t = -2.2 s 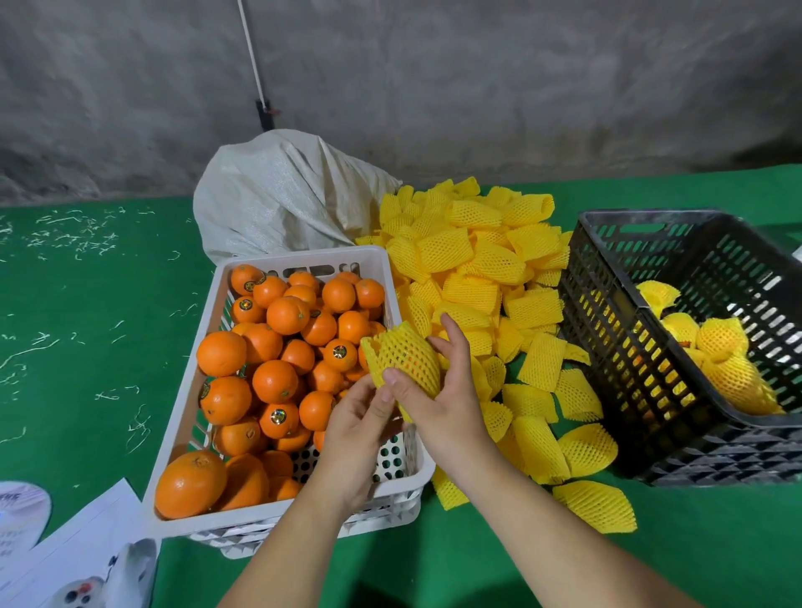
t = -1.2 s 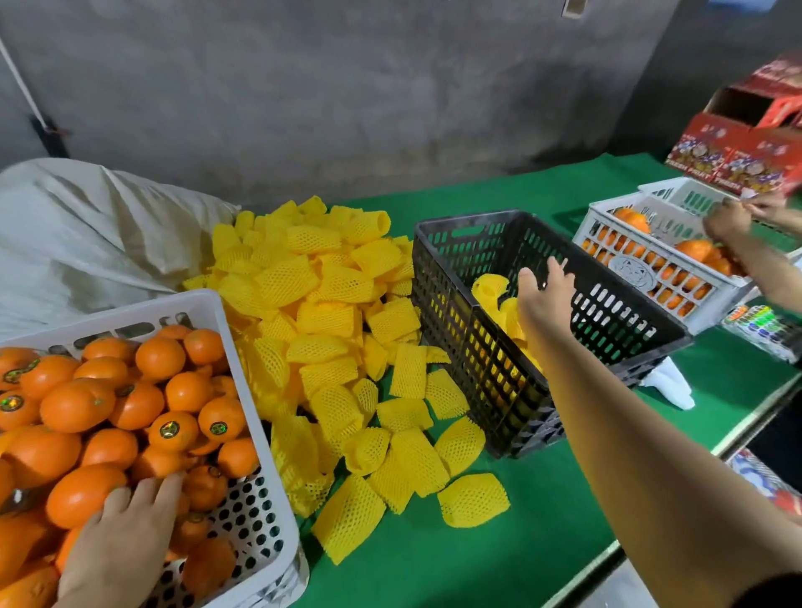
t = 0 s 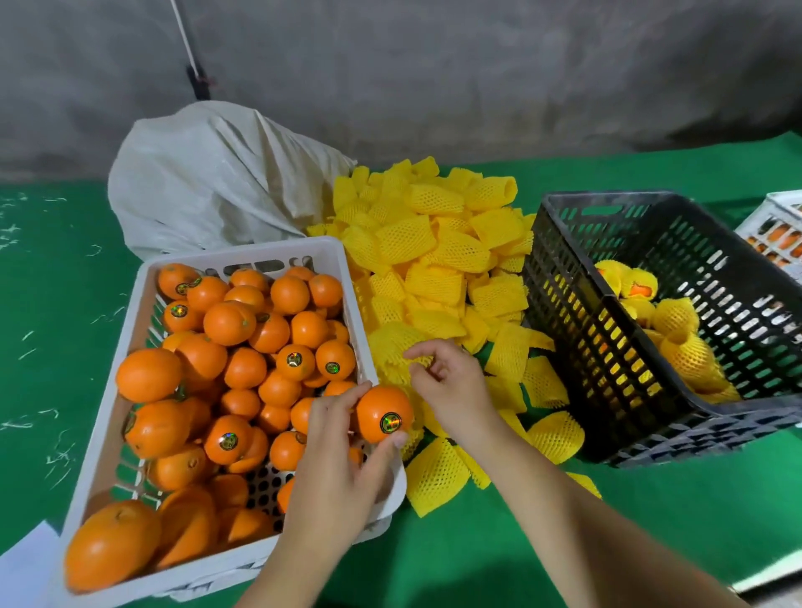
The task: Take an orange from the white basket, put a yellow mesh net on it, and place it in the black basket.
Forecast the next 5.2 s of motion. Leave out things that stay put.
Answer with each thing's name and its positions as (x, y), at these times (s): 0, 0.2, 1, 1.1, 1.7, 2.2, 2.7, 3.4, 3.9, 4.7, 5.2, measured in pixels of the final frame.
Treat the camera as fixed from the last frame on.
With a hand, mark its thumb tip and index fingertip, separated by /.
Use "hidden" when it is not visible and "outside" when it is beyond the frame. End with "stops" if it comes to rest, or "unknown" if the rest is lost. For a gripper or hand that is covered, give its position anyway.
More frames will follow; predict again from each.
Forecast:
orange with sticker: (383, 414) (371, 421) (363, 419) (358, 417) (335, 415) (330, 401) (349, 397) (367, 396) (357, 392) (385, 372) (687, 281)
yellow mesh net: (399, 350) (378, 342) (368, 356) (365, 354) (346, 372) (330, 372) (355, 367) (367, 374) (359, 376) (381, 363) (675, 277)
left hand: (400, 433)/(374, 384) (384, 435)/(361, 383) (384, 435)/(338, 381) (382, 433)/(332, 366) (360, 415)/(331, 379) (322, 402)/(319, 382) (310, 398)/(324, 394) (323, 413)/(332, 404) (329, 402)/(335, 416) (340, 408)/(328, 377) (251, 457)/(247, 418)
right hand: (414, 366)/(405, 353) (393, 368)/(391, 320) (376, 374)/(374, 368) (373, 381)/(369, 371) (358, 398)/(347, 386) (330, 445)/(323, 375) (335, 426)/(347, 348) (349, 416)/(379, 354) (362, 422)/(367, 361) (380, 384)/(398, 335) (663, 294)/(725, 270)

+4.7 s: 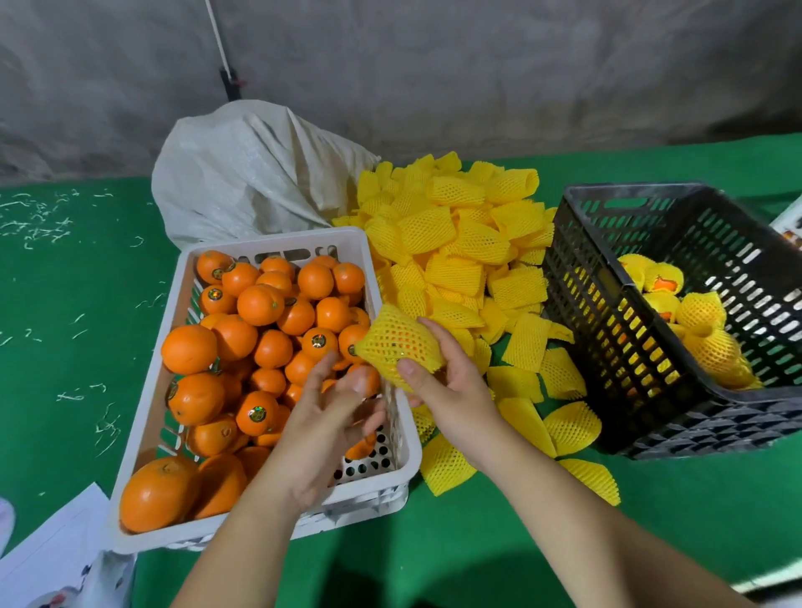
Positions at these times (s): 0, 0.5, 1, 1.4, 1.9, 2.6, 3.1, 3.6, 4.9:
orange with sticker: (403, 349) (708, 270) hidden hidden hidden hidden hidden hidden hidden
yellow mesh net: (400, 346) (696, 269) (657, 282) stops
orange: hidden (267, 419) (327, 381) (400, 382) (385, 383) (356, 388) (375, 410) (347, 388) (354, 373)
yellow mesh net: hidden hidden hidden hidden (420, 345) (391, 376) (385, 345) (370, 346) (354, 361)
left hand: (361, 382)/(350, 355) (277, 432)/(274, 398) (346, 397)/(311, 354) (420, 413)/(389, 358) (422, 396)/(372, 362) (367, 379)/(353, 353) (391, 414)/(391, 370) (375, 372)/(353, 357) (343, 398)/(369, 380)
right hand: (399, 358)/(416, 315) (682, 282)/(748, 258) (579, 310)/(609, 259) (464, 351)/(455, 341) (429, 330)/(432, 321) (389, 381)/(382, 359) (386, 358)/(405, 358) (368, 371)/(369, 368) (359, 419)/(379, 388)

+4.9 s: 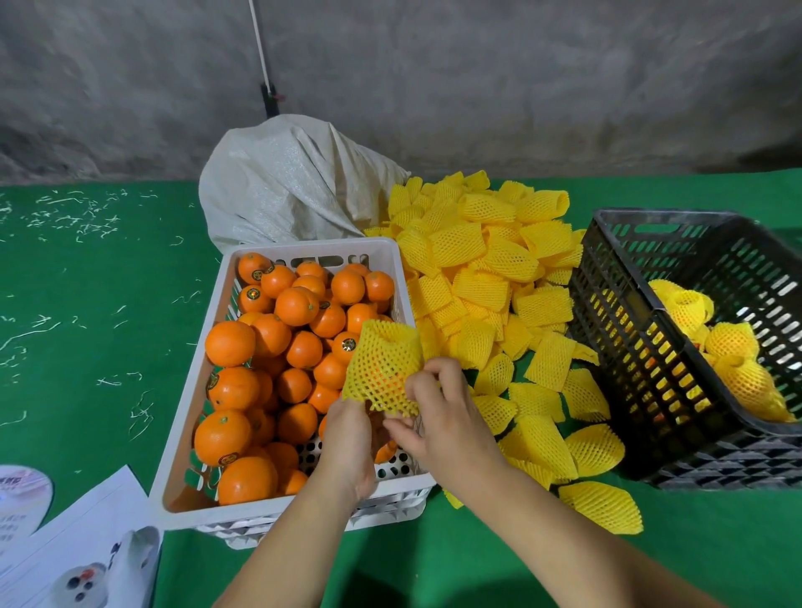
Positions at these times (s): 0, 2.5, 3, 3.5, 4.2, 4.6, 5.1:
orange: (386, 376) (745, 338) hidden hidden hidden hidden hidden
yellow mesh net: (382, 366) (738, 336) (706, 337) stops
orange: hidden (368, 444) hidden hidden (393, 390) (368, 380) (364, 387)
yellow mesh net: hidden hidden hidden hidden (437, 377) (396, 369) (394, 378)
left hand: (373, 400)/(399, 385) (336, 461)/(337, 432) unknown
right hand: (389, 421)/(411, 392) (787, 300)/(761, 332) unknown

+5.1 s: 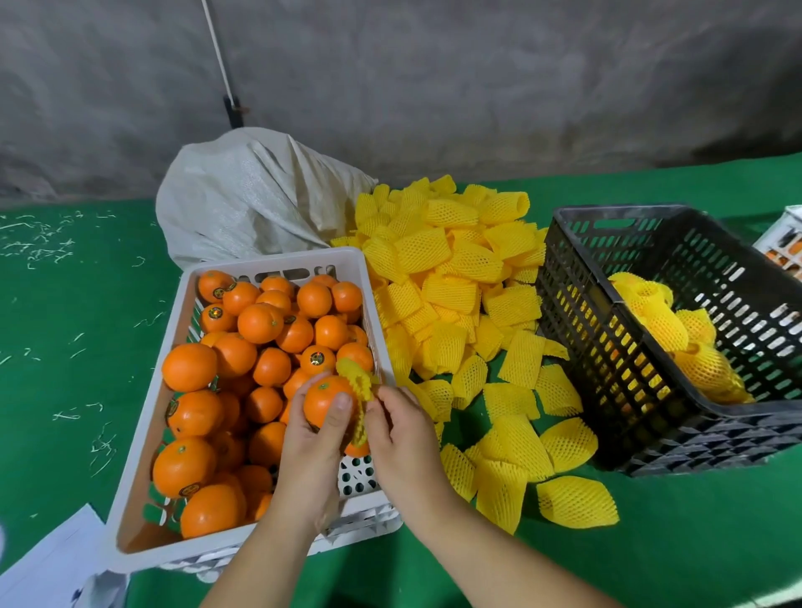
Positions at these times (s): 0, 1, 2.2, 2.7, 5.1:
orange: (330, 402) (365, 420) (353, 393) (395, 383) hidden
yellow mesh net: (358, 391) (372, 368) (341, 384) (387, 378) (700, 363)
left hand: (343, 397)/(333, 369) (386, 419)/(368, 385) (345, 445)/(361, 434) (363, 405)/(370, 397) (337, 440)/(321, 408)
right hand: (366, 400)/(352, 395) (392, 392)/(387, 379) (359, 436)/(370, 394) (379, 400)/(407, 348) (460, 430)/(450, 418)

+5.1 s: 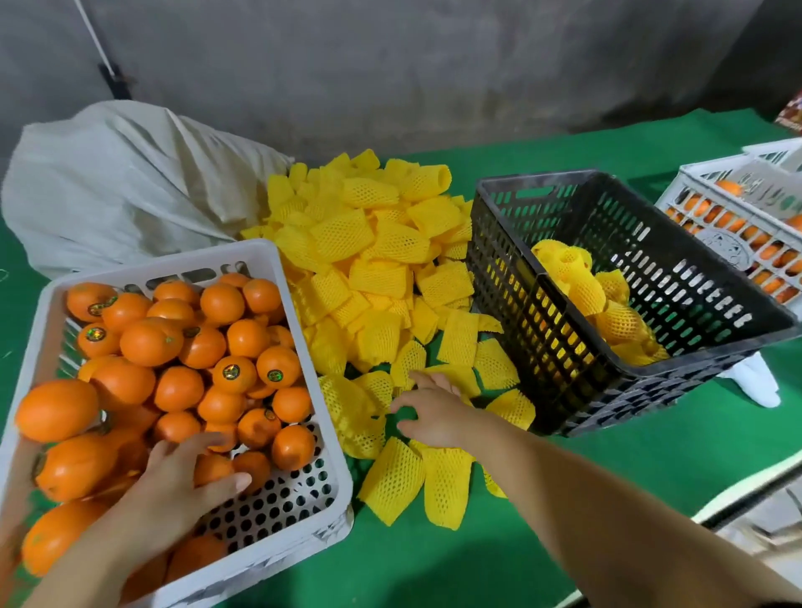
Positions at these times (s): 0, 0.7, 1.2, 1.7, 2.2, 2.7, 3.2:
orange: (211, 473) (288, 430) (288, 462) (278, 440) (270, 437) (279, 429) (330, 391)
yellow mesh net: hidden (340, 360) (311, 375) (287, 368) (267, 396) (277, 385) (327, 380)
left hand: (259, 465)/(239, 429) (299, 412)/(287, 377) (324, 460)/(278, 415) (312, 417)/(289, 396) (257, 421)/(258, 387) (251, 409)/(273, 385) (298, 423)/(303, 425)
right hand: (400, 423)/(390, 411) (348, 376)/(353, 341) (311, 384)/(329, 367) (300, 395)/(299, 383) (274, 457)/(274, 438) (267, 469)/(284, 389) (307, 412)/(347, 355)

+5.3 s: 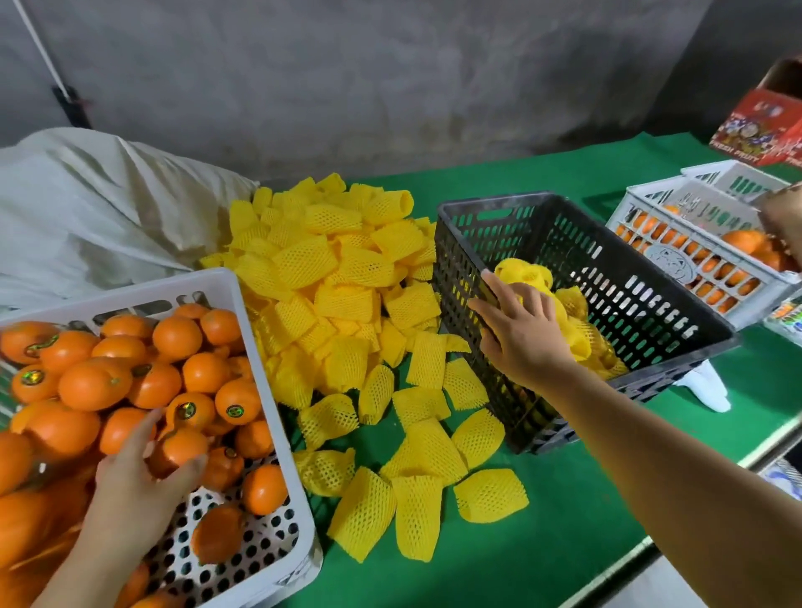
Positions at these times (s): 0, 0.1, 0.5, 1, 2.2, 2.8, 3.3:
orange with sticker: hidden (171, 440) (234, 458) (236, 456) (247, 457) (275, 467) (208, 460)
yellow mesh net: (328, 419) (328, 419) (324, 420) (301, 389) (308, 412) (269, 396) (222, 431)
right hand: (485, 333)/(477, 302) (438, 360)/(429, 330) (348, 463)/(340, 442) (309, 400)/(320, 360) (324, 409)/(311, 390) (297, 408)/(303, 398) (264, 471)/(257, 452)

